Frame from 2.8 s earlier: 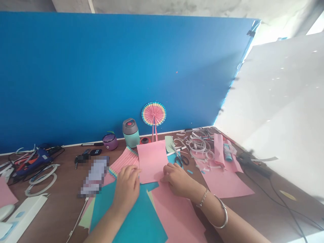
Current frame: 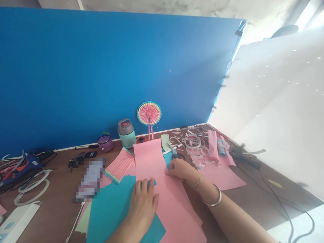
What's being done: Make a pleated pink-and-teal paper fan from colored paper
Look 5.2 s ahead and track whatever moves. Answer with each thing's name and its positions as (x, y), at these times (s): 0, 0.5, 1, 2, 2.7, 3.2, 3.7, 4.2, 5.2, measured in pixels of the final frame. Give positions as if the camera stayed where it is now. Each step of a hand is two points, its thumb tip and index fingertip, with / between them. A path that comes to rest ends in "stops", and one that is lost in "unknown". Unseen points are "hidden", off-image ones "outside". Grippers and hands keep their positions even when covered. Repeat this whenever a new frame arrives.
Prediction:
left hand: (154, 193)/(154, 180) (153, 193)/(154, 180) (152, 193)/(154, 180) (154, 192)/(155, 180) (155, 192)/(153, 180) (154, 193)/(153, 180) (154, 193)/(156, 179) (153, 194)/(150, 181) (138, 179)/(141, 173)
right hand: (169, 174)/(173, 173) (169, 173)/(177, 174) (171, 173)/(177, 175) (167, 173)/(175, 173) (167, 171)/(171, 174) (168, 174)/(170, 175) (167, 174)/(170, 173) (167, 174)/(175, 167) (163, 173)/(166, 178)

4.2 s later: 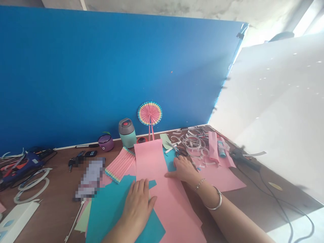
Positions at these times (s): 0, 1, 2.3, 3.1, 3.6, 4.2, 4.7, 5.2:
pink paper sheet with teal edge strips: (150, 160) (149, 159) (150, 167) (149, 153) (149, 157) stops
left hand: (152, 194)/(150, 181) (138, 179)/(141, 173) (143, 181)/(152, 172) (138, 176)/(140, 174) (143, 180)/(144, 182) (140, 175)/(139, 180) (140, 175)/(138, 181) (138, 178)/(152, 170)
right hand: (167, 174)/(175, 168) (163, 173)/(166, 178) (160, 177)/(155, 180) (167, 168)/(163, 170) (167, 172)/(164, 175) (165, 167)/(169, 172) (165, 169)/(168, 171) (167, 168)/(161, 168)

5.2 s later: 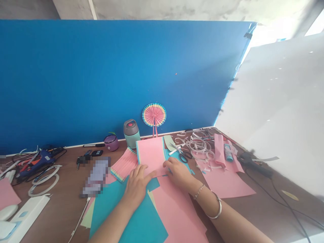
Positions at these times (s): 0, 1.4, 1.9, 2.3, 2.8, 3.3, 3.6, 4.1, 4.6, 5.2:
pink paper sheet with teal edge strips: (151, 158) (153, 159) (153, 152) (151, 154) (158, 163) (157, 163) (151, 151) (150, 160) stops
left hand: (142, 178)/(155, 171) (129, 177)/(139, 175) (149, 177)/(150, 172) (145, 174)/(145, 176) (148, 180)/(155, 177) (139, 176)/(144, 173) (136, 179)/(142, 175) (142, 182)/(143, 187) (140, 177)/(139, 184) (139, 178)/(138, 184)
right hand: (170, 170)/(164, 169) (172, 172)/(169, 174) (163, 175)/(164, 177) (159, 179)/(158, 180) (162, 177)/(160, 181) (169, 171)/(162, 169) (170, 172)/(161, 170) (170, 174)/(167, 177) (168, 168)/(173, 174) (169, 170)/(173, 174)

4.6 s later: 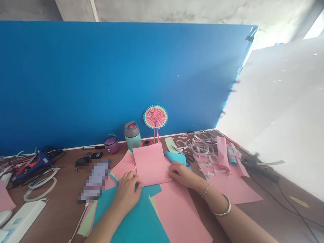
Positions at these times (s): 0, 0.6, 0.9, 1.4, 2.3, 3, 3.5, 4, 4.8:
pink paper sheet with teal edge strips: (151, 164) (151, 164) (151, 164) (151, 164) (151, 165) (151, 165) (146, 165) (137, 158) (147, 167)
left hand: (141, 182)/(140, 188) (140, 182)/(139, 188) (140, 182)/(138, 188) (139, 182)/(140, 184) (134, 189)/(146, 189) (133, 187)/(139, 193) (148, 184)/(149, 186) (134, 185)/(138, 177) (150, 188)/(152, 187)
right hand: (170, 172)/(175, 178) (171, 174)/(175, 178) (171, 174)/(175, 176) (171, 174)/(173, 175) (178, 178)/(170, 181) (174, 178)/(169, 182) (163, 182)/(164, 186) (171, 170)/(169, 174) (167, 183)/(165, 186)

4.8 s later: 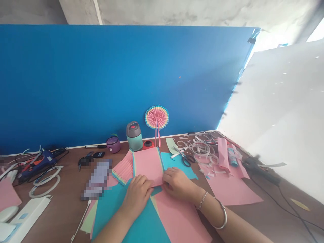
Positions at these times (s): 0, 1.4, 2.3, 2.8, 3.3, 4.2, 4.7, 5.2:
left hand: (150, 187)/(153, 186) (139, 182)/(136, 190) (139, 184)/(134, 192) (138, 184)/(134, 192) (138, 184)/(135, 191) (144, 187)/(158, 185) (131, 186)/(142, 192) (135, 187)/(141, 189)
right hand: (168, 182)/(166, 186) (170, 178)/(171, 182) (171, 179)/(173, 183) (171, 179)/(174, 183) (170, 179)/(173, 182) (166, 183)/(159, 186) (173, 182)/(169, 188) (172, 181)/(165, 186)

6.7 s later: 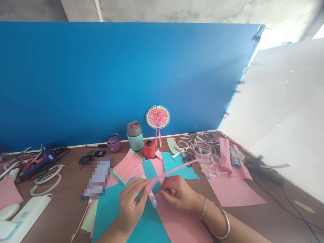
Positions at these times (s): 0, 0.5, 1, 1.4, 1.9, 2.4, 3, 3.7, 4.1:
pink paper sheet with teal edge strips: (161, 179) (152, 171) (151, 160) (151, 163) (151, 162) (152, 165) stops
left hand: (145, 186)/(152, 182) (143, 182)/(150, 180) (143, 180)/(149, 182) (144, 184)/(149, 188) (144, 184)/(150, 187) (142, 185)/(144, 190) (140, 182)/(140, 189) stops
right hand: (163, 192)/(162, 197) (167, 181)/(163, 181) (171, 175)/(166, 177) (169, 179)/(161, 179) (162, 182)/(154, 183) (170, 180)/(168, 183) (168, 175)/(174, 181) (168, 174)/(177, 180) (169, 176)/(177, 179)

